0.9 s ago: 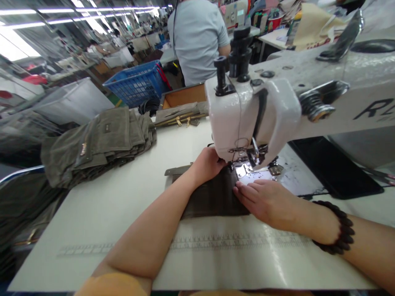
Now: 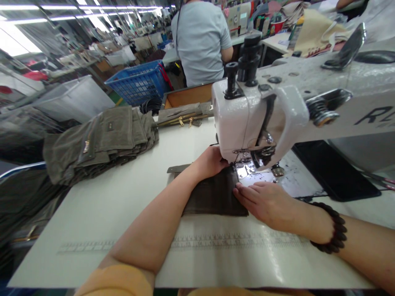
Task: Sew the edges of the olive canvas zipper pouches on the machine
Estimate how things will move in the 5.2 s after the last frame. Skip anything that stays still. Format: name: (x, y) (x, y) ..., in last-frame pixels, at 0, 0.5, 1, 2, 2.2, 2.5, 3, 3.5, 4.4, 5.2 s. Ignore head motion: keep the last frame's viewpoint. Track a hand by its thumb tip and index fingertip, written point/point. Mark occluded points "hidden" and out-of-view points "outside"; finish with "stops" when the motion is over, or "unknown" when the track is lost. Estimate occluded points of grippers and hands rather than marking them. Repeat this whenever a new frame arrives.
olive canvas zipper pouch: (213, 193) (213, 190) (213, 184) (202, 178) (202, 178) (203, 177) (203, 179) (202, 176) (201, 160) (198, 157)
right hand: (247, 200)/(233, 193) (245, 194)/(234, 188) (250, 187)/(236, 179) (247, 206)/(246, 204) (248, 206)/(249, 206) (247, 206)/(251, 208) (250, 204)/(253, 201) (247, 205)/(249, 206) (246, 192)/(242, 187) (246, 192)/(245, 190)

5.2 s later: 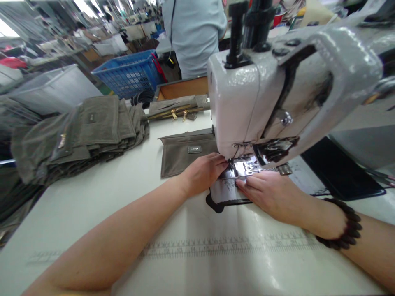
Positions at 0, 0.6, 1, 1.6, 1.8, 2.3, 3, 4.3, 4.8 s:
olive canvas zipper pouch: (193, 153) (207, 230) (232, 240) (220, 220) (220, 221) (220, 237) (219, 231) (218, 231) (214, 211)
left hand: (225, 170)/(227, 168) (229, 187)/(229, 182) (235, 195)/(236, 186) (243, 287)/(251, 260) (225, 276)/(238, 258) (211, 243)/(227, 220) outside/(262, 294) outside outside/(249, 279)
right hand: (244, 191)/(243, 189) (249, 190)/(248, 190) (246, 201)/(252, 202) (278, 254)/(280, 254) (279, 294)/(267, 280) (251, 234)/(246, 203) outside/(260, 238) outside (272, 293)/outside

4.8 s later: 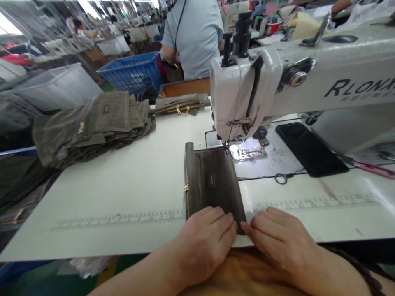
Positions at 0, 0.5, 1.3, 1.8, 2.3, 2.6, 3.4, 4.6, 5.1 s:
olive canvas zipper pouch: (211, 183) (210, 168) (206, 145) (202, 135) (201, 134) (190, 145) (197, 178) (197, 165) (196, 155)
left hand: (235, 235)/(237, 228) (229, 207)/(232, 202) (222, 169)/(224, 168) (220, 157)/(222, 156) (220, 156)/(220, 156) (223, 164)/(222, 164) (232, 181)/(234, 171) (226, 178)/(231, 169) (222, 164)/(227, 162)
right hand: (253, 233)/(248, 241) (246, 211)/(244, 214) (236, 174)/(231, 170) (233, 170)/(229, 165) (233, 169)/(229, 166) (237, 169)/(230, 166) (243, 180)/(241, 183) (241, 174)/(237, 175) (239, 160)/(243, 155)

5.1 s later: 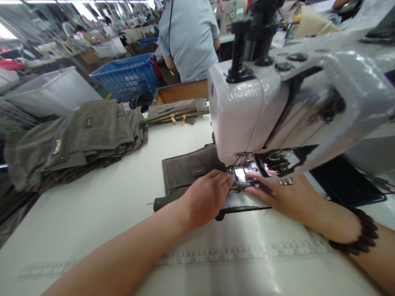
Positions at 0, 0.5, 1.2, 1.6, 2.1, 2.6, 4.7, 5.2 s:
olive canvas zipper pouch: (194, 177) (194, 173) (193, 170) (193, 168) (193, 167) (193, 168) hidden hidden
olive canvas zipper pouch: (82, 129) (82, 129) (82, 129) (82, 129) (82, 129) (82, 129) (13, 136) hidden
left hand: (227, 189)/(232, 185) (226, 193)/(230, 189) (228, 189)/(230, 189) (226, 186)/(228, 185) (227, 186)/(228, 184) (228, 188)/(230, 184) outside unknown

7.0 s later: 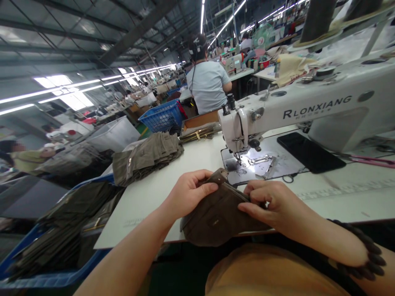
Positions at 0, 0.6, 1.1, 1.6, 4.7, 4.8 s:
olive canvas zipper pouch: (219, 214) (216, 212) (216, 205) (221, 198) (225, 181) (226, 179)
left hand: (219, 186)/(223, 184) (215, 183)/(219, 184) (223, 172)/(224, 175) (232, 169)/(234, 170) (235, 156)/(238, 152) (235, 156)/(239, 152)
right hand: (240, 203)/(263, 217) (237, 202)/(256, 210) (240, 191)/(232, 189) (246, 183)/(240, 185) (270, 167)/(263, 168) (256, 173)/(250, 173)

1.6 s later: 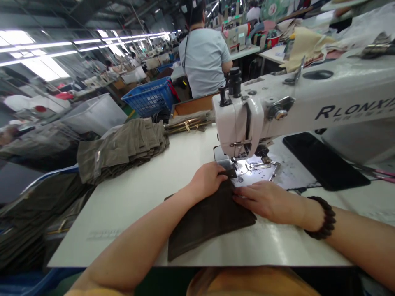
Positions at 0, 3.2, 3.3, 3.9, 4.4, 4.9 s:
olive canvas zipper pouch: (209, 215) (216, 189) stops
left hand: (226, 176)/(228, 176) (230, 158)/(234, 153) (231, 158)/(235, 153) (230, 157)/(235, 156) stops
right hand: (243, 201)/(234, 199) (278, 186)/(268, 184) (256, 187)/(249, 185) (249, 193)/(242, 190) (247, 193)/(238, 188) (247, 194)/(237, 188)

